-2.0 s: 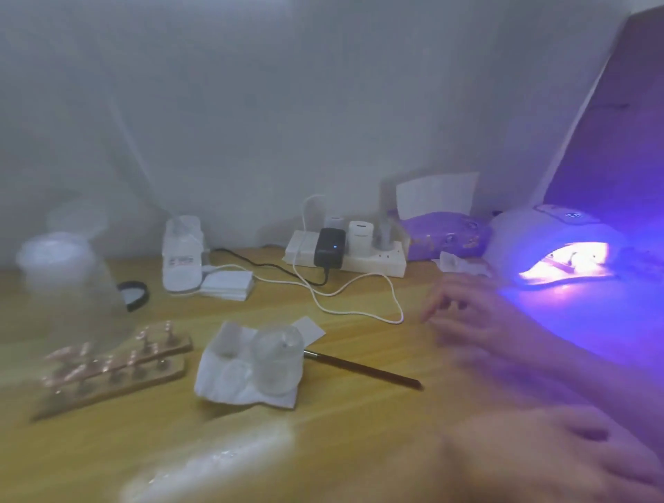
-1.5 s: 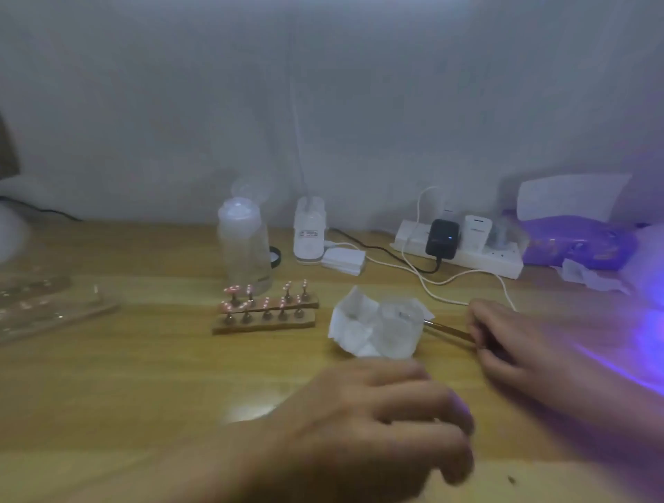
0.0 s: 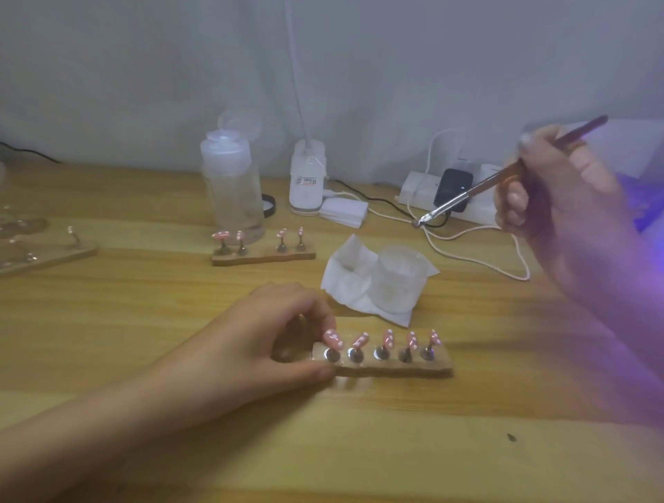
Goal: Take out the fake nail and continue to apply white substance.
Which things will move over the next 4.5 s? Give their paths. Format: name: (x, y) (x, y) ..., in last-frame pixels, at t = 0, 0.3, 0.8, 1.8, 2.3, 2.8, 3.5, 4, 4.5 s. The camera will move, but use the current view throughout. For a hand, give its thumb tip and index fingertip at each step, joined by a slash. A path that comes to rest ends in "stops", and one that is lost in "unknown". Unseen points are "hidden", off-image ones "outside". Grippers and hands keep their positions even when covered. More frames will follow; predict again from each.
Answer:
brown-handled nail brush: (511, 171) (499, 189) (455, 231) (467, 232) (454, 235) (459, 233) (455, 238) stops
pink dotted fake nail on metal stand: (332, 345) (333, 343) (331, 346) (371, 255) (379, 258) stops
left hand: (339, 375)/(336, 346) (342, 361)/(337, 349) (341, 345)/(332, 347) (377, 254)/(364, 256) (382, 262)/(369, 265) (380, 266)/(366, 267) (378, 266)/(366, 269) (378, 267)/(365, 272) (382, 272)/(369, 275)
right hand: (521, 132)/(535, 152) (489, 161)/(510, 173) (433, 219)/(453, 233) (487, 205)/(498, 223) (478, 205)/(489, 226) stops

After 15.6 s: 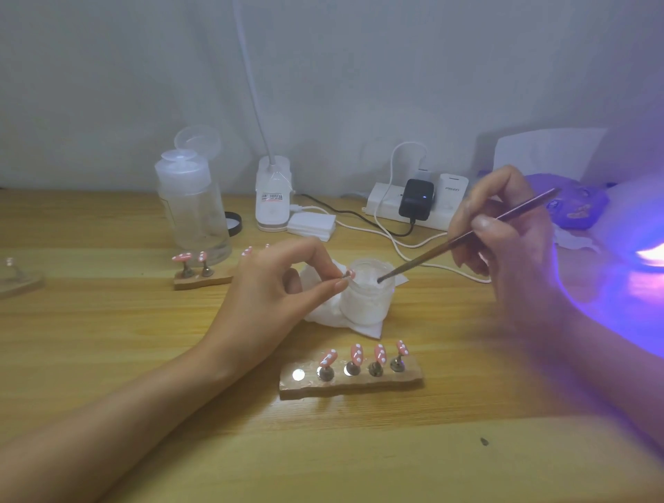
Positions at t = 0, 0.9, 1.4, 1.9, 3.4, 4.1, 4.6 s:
brown-handled nail brush: (469, 235) (424, 248) (424, 243) (427, 249) (440, 243) stops
pink dotted fake nail on metal stand: (349, 275) (351, 275) (349, 277) (349, 274) (298, 362) stops
small frosted jar: (367, 292) (367, 292) (367, 292) (367, 292) (367, 292) (371, 288) (343, 275)
left hand: (349, 282)/(331, 290) (345, 284)/(330, 288) (347, 284)/(332, 289) (346, 282)/(335, 290) (293, 346)/(302, 292) (376, 302)/(377, 208) (346, 291)/(336, 193)
right hand: (470, 215)/(474, 208) (437, 218)/(448, 241) (441, 213)/(446, 238) (442, 219)/(453, 239) (455, 216)/(461, 237) (459, 217)/(464, 238) (462, 217)/(467, 236)

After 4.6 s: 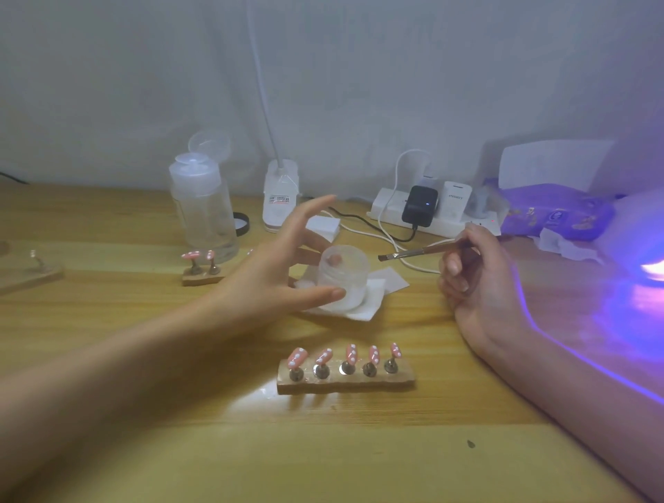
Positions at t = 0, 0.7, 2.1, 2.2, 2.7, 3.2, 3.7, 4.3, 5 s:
brown-handled nail brush: (438, 247) (437, 248) (431, 251) (430, 249) (438, 239) (412, 221) (390, 242) (410, 245) (403, 246)
pink dotted fake nail on metal stand: (323, 362) (323, 362) (318, 365) (319, 370) (297, 281) (290, 155) (291, 226) (314, 266) (319, 272)
small frosted jar: (342, 278) (337, 291) stops
left hand: (345, 294)/(339, 199) (314, 365)/(299, 288) (326, 362)/(354, 285) (331, 368)/(359, 285) (293, 273)/(284, 231) (300, 173)/(255, 77) (298, 231)/(272, 171) (312, 271)/(303, 208) (313, 274)/(307, 208)
right hand: (461, 225)/(465, 245) (458, 223)/(460, 243) (455, 225)/(455, 242) (455, 225)/(455, 242) (472, 213)/(466, 233) (411, 191)/(419, 217) (390, 217)/(395, 240) (430, 220)/(429, 237) (423, 222)/(424, 238)

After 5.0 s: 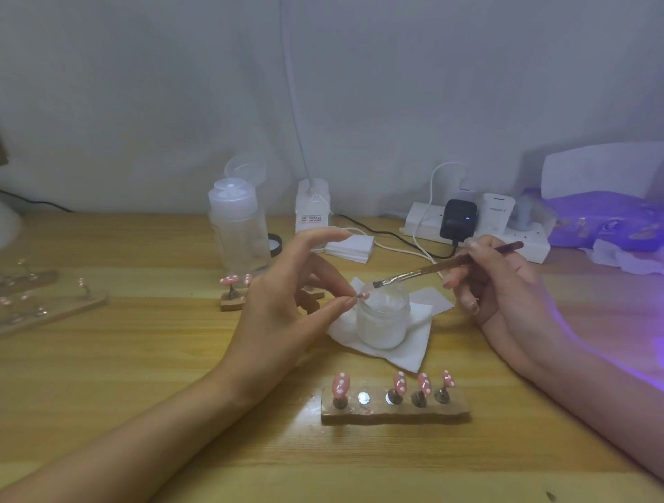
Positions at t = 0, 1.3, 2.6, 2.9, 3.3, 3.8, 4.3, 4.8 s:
left hand: (354, 296)/(347, 229) (355, 304)/(354, 292) (358, 302)/(354, 300) stops

